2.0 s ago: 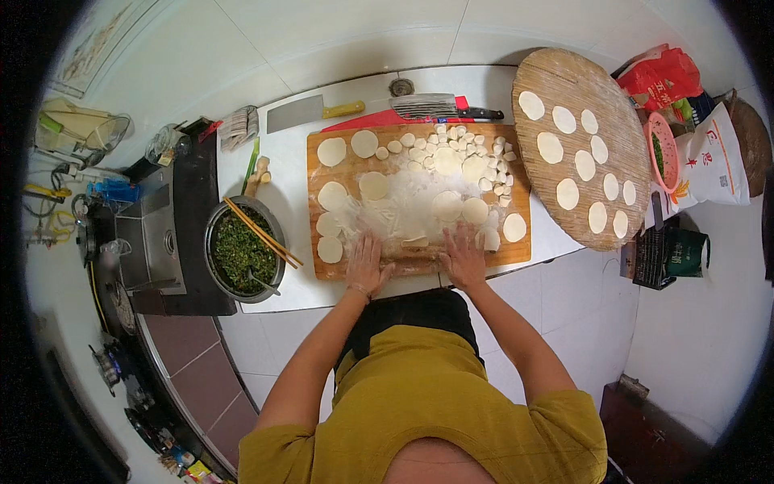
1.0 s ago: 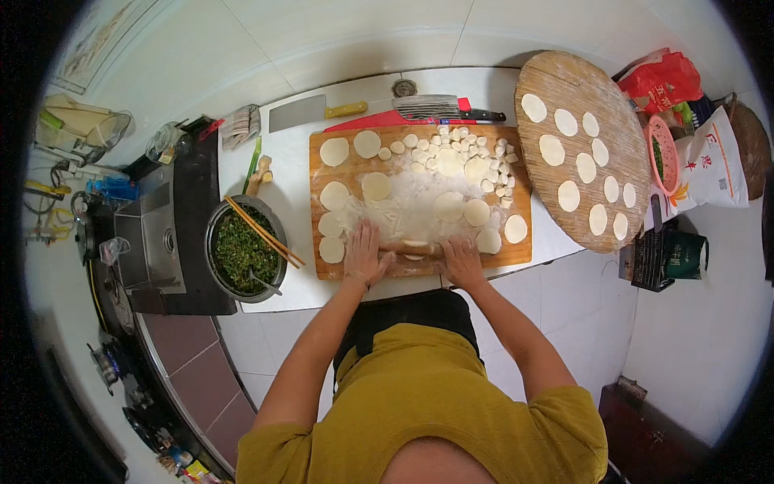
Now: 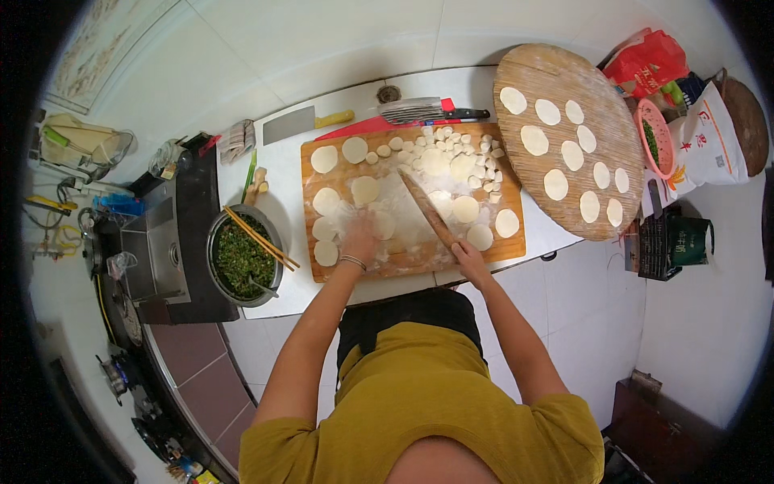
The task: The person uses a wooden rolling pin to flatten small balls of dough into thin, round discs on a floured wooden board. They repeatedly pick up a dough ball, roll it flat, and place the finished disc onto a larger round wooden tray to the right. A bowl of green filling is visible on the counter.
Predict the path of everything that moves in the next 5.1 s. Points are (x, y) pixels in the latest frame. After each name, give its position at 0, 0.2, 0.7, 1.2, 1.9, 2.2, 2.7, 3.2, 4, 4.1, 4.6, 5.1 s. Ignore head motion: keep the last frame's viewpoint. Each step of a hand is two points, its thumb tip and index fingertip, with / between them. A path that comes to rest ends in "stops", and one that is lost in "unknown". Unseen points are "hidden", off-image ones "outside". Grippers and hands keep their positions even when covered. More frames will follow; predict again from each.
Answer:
wooden rolling pin: (433, 218) (430, 218) (402, 247) (411, 244) (418, 248) (410, 230) (406, 241) (416, 222) (436, 225) (436, 225) (471, 222) (531, 220)
flat dough disc: (380, 225) (383, 227) (394, 230) (394, 230) (394, 230) (402, 240) (398, 245) (398, 238) (397, 238) (396, 237) (403, 236) (493, 188)
left hand: (376, 236)/(370, 210) (397, 249)/(387, 220) (377, 256)/(365, 227) (377, 257)/(364, 229) (385, 270)/(372, 241) (387, 244)/(371, 212) (381, 251)/(364, 223) (385, 227)/(372, 202) (390, 233)/(382, 222) (390, 234)/(382, 228) (398, 229)/(394, 224) (489, 184)/(488, 177)
right hand: (451, 244)/(450, 246) (450, 250)/(455, 246) (426, 256)/(429, 237) (436, 255)/(438, 239) (455, 253)/(455, 240) (437, 222)/(442, 196) (430, 235)/(433, 206) (435, 230)/(440, 226) (457, 238)/(458, 233) (457, 239)/(459, 233) (488, 259)/(496, 248) (537, 262)/(547, 251)

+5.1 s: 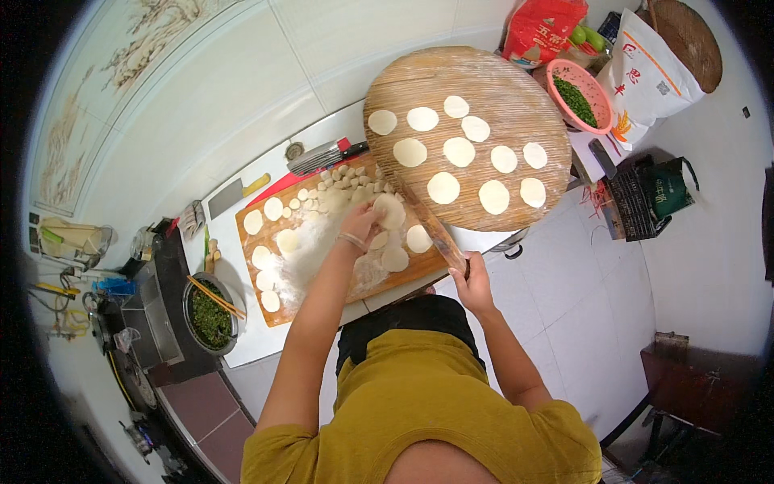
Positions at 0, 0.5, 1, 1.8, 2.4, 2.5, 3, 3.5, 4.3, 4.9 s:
wooden rolling pin: (434, 230) (461, 224) (461, 217) (483, 213) (487, 205) (482, 206) (412, 228) (370, 248) (336, 280) (333, 273)
flat dough disc: (388, 211) (429, 158) (428, 164) (422, 161) (436, 159) stops
left hand: (383, 208)/(385, 201) (424, 156)/(426, 149) (415, 160)/(412, 152) (459, 161)/(460, 145) (447, 176)/(429, 149) (441, 173)/(426, 146) (332, 239)/(322, 221) (335, 260)/(332, 241) (322, 293)/(308, 268) (319, 286)/(304, 262)
right hand: (451, 270)/(462, 256) (478, 268)/(487, 254) (478, 260)/(487, 246) (494, 257)/(503, 246) (496, 249)/(504, 239) (493, 251)/(501, 240) (435, 264)/(443, 250) (392, 284)/(401, 273) (357, 282)/(354, 255) (355, 268)/(355, 242)

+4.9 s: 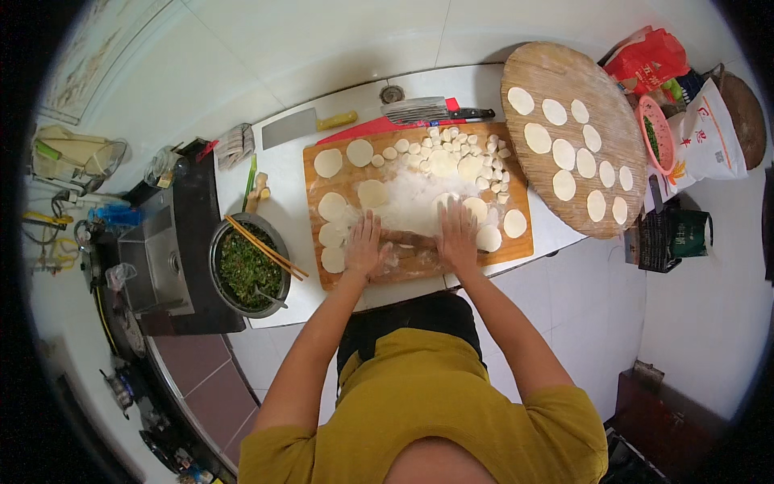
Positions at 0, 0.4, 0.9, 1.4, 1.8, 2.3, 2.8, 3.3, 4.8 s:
wooden rolling pin: (411, 240) (418, 254) (418, 233) (458, 224) (464, 219) (417, 251) (408, 243) (414, 232) (441, 224)
left hand: (389, 250)/(376, 221) (385, 259)/(373, 230) (423, 233)/(422, 236) (384, 227)/(386, 212) (399, 248)/(394, 215) (387, 265)/(374, 235) (386, 254)/(373, 224) (390, 234)/(374, 203) (402, 257)/(409, 231)
right hand: (437, 239)/(446, 212) (435, 262)/(438, 242) (446, 261)/(450, 252) (475, 253)/(467, 256) (480, 257)/(477, 260) (448, 256)/(446, 240) (438, 239)/(447, 212) (444, 230)/(456, 204) (475, 257)/(480, 248)

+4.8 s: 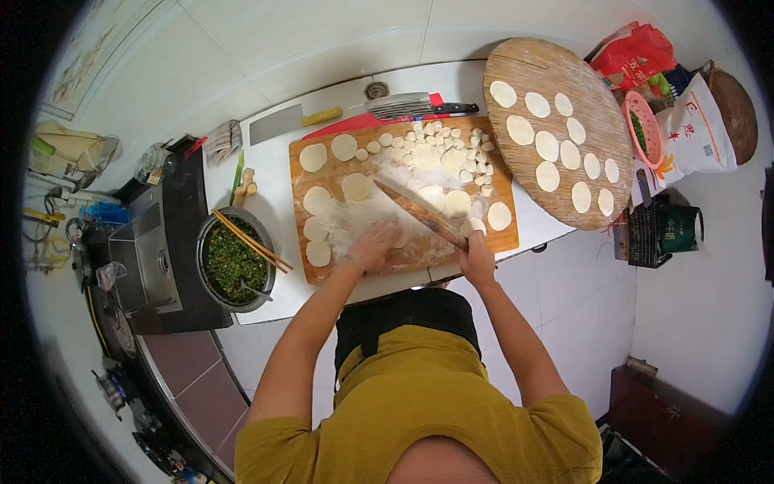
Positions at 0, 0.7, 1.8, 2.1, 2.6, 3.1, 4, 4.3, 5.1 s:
wooden rolling pin: (426, 218) (391, 244) (427, 229) (398, 239) (420, 228) (457, 242) (474, 230) (476, 227) (459, 226)
round piece of dough: (397, 237) (394, 232) (394, 236) (394, 233) (396, 233) (397, 232) (390, 183) stops
right hand: (460, 251)/(465, 241) (417, 243)/(429, 215) (453, 258)/(454, 247) (426, 248)/(425, 229) (438, 258)/(445, 248) (468, 282)/(478, 275) (492, 269)/(499, 262) (493, 268)/(500, 262) (479, 265)/(486, 255)

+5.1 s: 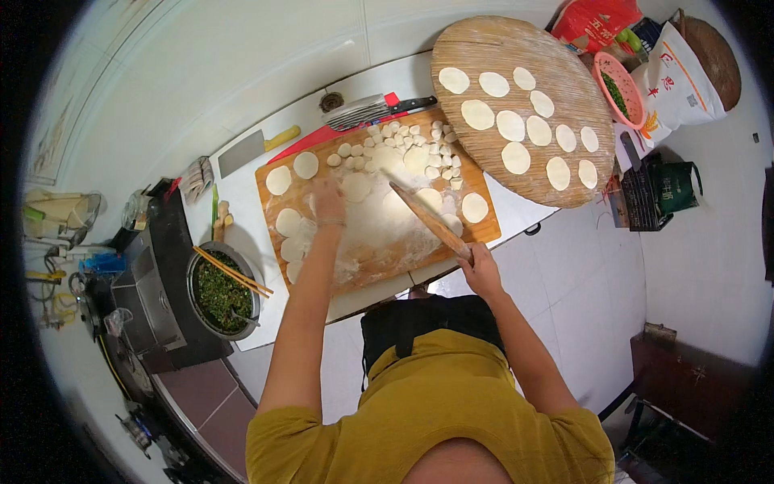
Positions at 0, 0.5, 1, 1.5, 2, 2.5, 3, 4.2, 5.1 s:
wooden rolling pin: (433, 224) (389, 250) (378, 258) (378, 252) (374, 238) (400, 226) (384, 251) (375, 255) (420, 231)
left hand: (340, 195)/(337, 190) (352, 260)/(341, 238) (356, 272)/(342, 242) (354, 267)/(339, 237) (374, 252)/(378, 242) (364, 241)/(357, 215) (356, 258)/(336, 231) (354, 247)/(340, 218) (378, 250)/(381, 243)
right hand: (460, 262)/(466, 250) (420, 266)/(421, 254) (399, 266)/(400, 237) (409, 264)/(404, 244) (396, 274)/(398, 278) (417, 263)/(430, 254) (413, 269)/(415, 253) (403, 255)/(414, 232) (436, 272)/(447, 265)

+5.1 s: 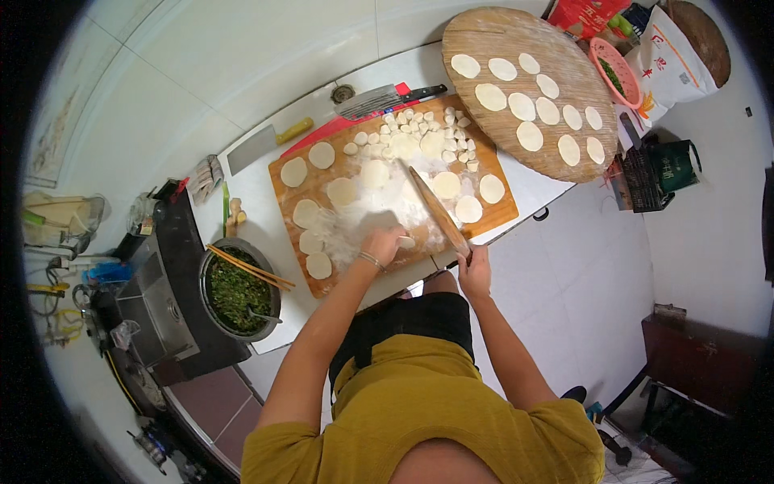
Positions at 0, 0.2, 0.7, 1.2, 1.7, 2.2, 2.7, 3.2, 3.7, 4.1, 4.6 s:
wooden rolling pin: (440, 214) (438, 215) (426, 213) (399, 232) (398, 217) (403, 229) (427, 204) (427, 208) (427, 210) (417, 219) (402, 226)
round piece of dough: (405, 241) (389, 222) (392, 230) (396, 239) (393, 223) (393, 230) (393, 232) (397, 237) (379, 228) (395, 231) (394, 235)
left hand: (398, 237)/(401, 230) (381, 223)/(378, 215) (395, 237)/(384, 208) (372, 241)/(360, 213) (372, 224)/(356, 196) (390, 238)/(391, 212) (384, 235)/(387, 220) (393, 230)/(391, 226) (382, 222)/(371, 195) (398, 251)/(378, 221) (375, 230)/(363, 200)
right hand: (458, 254)/(469, 247) (456, 254)/(466, 247) (450, 251)/(459, 242) (422, 239)/(428, 218) (424, 217)/(431, 188) (429, 244)/(434, 233) (449, 239)/(456, 239) (449, 245)/(453, 246) (448, 248)/(452, 245) (445, 250)/(454, 239) (429, 223)/(436, 195)

